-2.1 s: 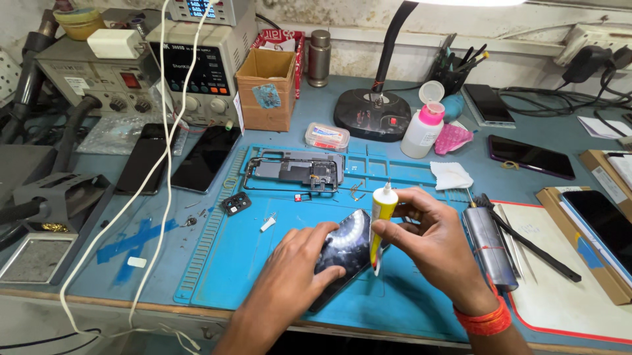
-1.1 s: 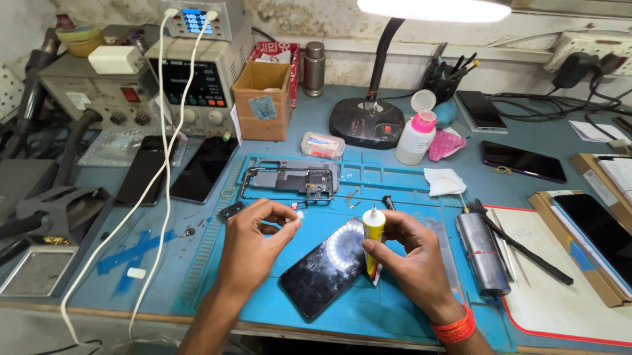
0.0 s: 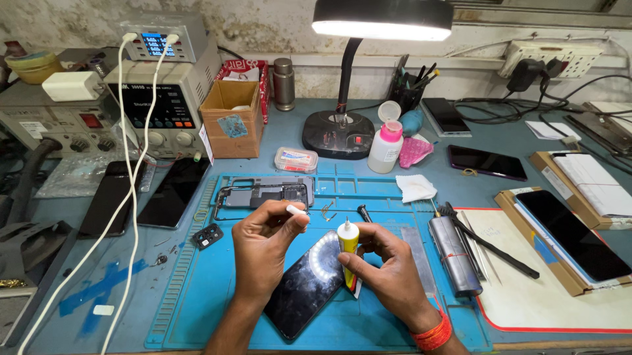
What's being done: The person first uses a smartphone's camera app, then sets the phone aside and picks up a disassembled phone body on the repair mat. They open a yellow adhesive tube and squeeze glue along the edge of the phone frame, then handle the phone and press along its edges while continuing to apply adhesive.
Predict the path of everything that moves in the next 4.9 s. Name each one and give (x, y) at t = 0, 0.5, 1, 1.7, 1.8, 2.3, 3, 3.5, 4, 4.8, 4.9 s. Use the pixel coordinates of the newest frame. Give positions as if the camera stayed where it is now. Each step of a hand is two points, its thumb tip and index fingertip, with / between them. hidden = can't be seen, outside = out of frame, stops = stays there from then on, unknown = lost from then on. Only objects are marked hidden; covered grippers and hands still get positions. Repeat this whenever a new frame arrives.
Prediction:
yellow adhesive tube: (349, 253) (349, 254) (348, 254) (347, 256) (346, 256) (346, 257) (353, 250) (336, 256) (337, 258) (333, 262) (329, 261)
small white tube cap: (296, 212) (309, 209) (326, 209) (333, 207) (332, 207) (336, 211) (368, 206) (370, 240) (375, 240) (374, 239) (369, 238)
left hand: (306, 218)/(303, 209) (313, 212)/(317, 200) (331, 215)/(330, 191) (336, 214)/(336, 190) (335, 214)/(335, 190) (341, 219)/(341, 195) (367, 256)/(364, 221) (345, 267)/(349, 241) (347, 266)/(352, 243) (343, 267)/(347, 245) (340, 266)/(346, 245)
right hand: (341, 258)/(344, 234) (340, 257)/(344, 234) (341, 259)/(343, 234) (340, 263)/(342, 236) (340, 263)/(342, 236) (339, 263)/(342, 236) (368, 238)/(364, 228) (375, 233)/(368, 228) (376, 240)/(364, 231) (369, 243)/(363, 238) (368, 248)/(362, 239)

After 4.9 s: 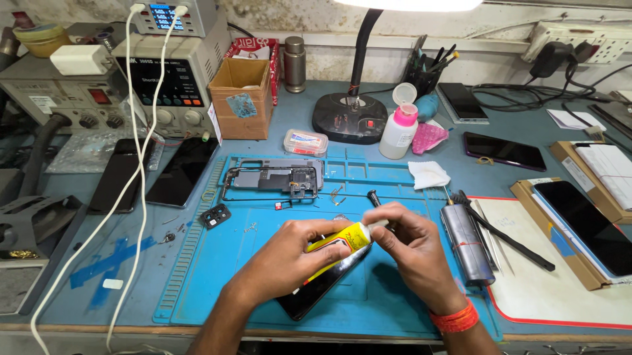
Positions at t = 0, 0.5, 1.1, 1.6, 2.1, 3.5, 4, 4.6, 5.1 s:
yellow adhesive tube: (337, 247) (335, 256) (335, 261) (338, 257) (346, 216) (339, 162) (343, 176) (354, 179) (362, 186)
small white tube cap: (378, 225) (378, 234) (376, 237) (373, 237) (399, 210) (383, 158) (385, 163) (401, 161) (401, 153)
left hand: (348, 251)/(355, 231) (346, 256)/(353, 232) (349, 263)/(356, 237) (350, 259)/(352, 233) (406, 335)/(401, 286) (312, 154)/(320, 148) (330, 183)/(331, 163) (340, 189)/(347, 175) (350, 199)/(361, 185)
right hand: (376, 235)/(370, 226) (375, 238)/(369, 237) (379, 232)/(392, 246) (380, 230)/(390, 250) (412, 202)/(408, 231) (390, 150)/(390, 174) (391, 154)/(382, 165) (377, 167)/(368, 167) (392, 157)/(374, 170)

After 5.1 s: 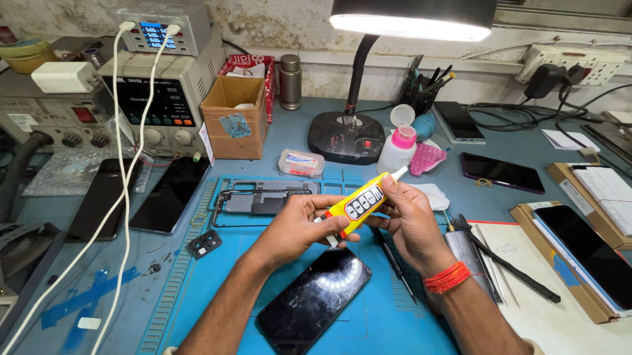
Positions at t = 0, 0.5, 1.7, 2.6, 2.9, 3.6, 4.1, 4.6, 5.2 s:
yellow adhesive tube: (358, 207) (353, 212) (356, 207) (354, 191) (343, 186) (359, 193) (356, 196) (355, 207) (248, 163)
small white tube cap: (399, 174) (392, 179) (398, 176) (406, 179) (394, 177) (411, 178) (410, 180) (397, 181) (281, 164)
left hand: (347, 222)/(358, 206) (353, 214)/(358, 218) (353, 223)/(357, 219) (328, 197)/(333, 184) (308, 201)/(322, 193) (339, 206)/(341, 193) (341, 208)/(342, 193) (349, 217)/(352, 197) (232, 168)/(236, 156)
right hand: (389, 178)/(371, 191) (371, 196)/(364, 186) (390, 181)/(368, 190) (394, 178)/(378, 172) (388, 184)/(375, 164) (384, 186)/(378, 176) (399, 178)/(378, 177) (385, 185)/(366, 183) (389, 177)/(363, 177)

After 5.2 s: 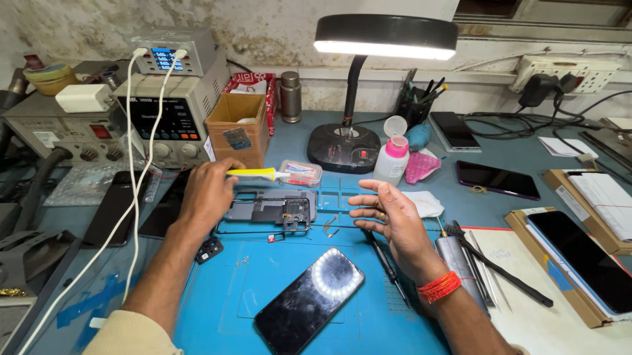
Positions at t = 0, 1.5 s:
black smartphone with smudged screen: (309, 301) (325, 273)
left hand: (236, 179)/(241, 167) (325, 308)/(315, 247)

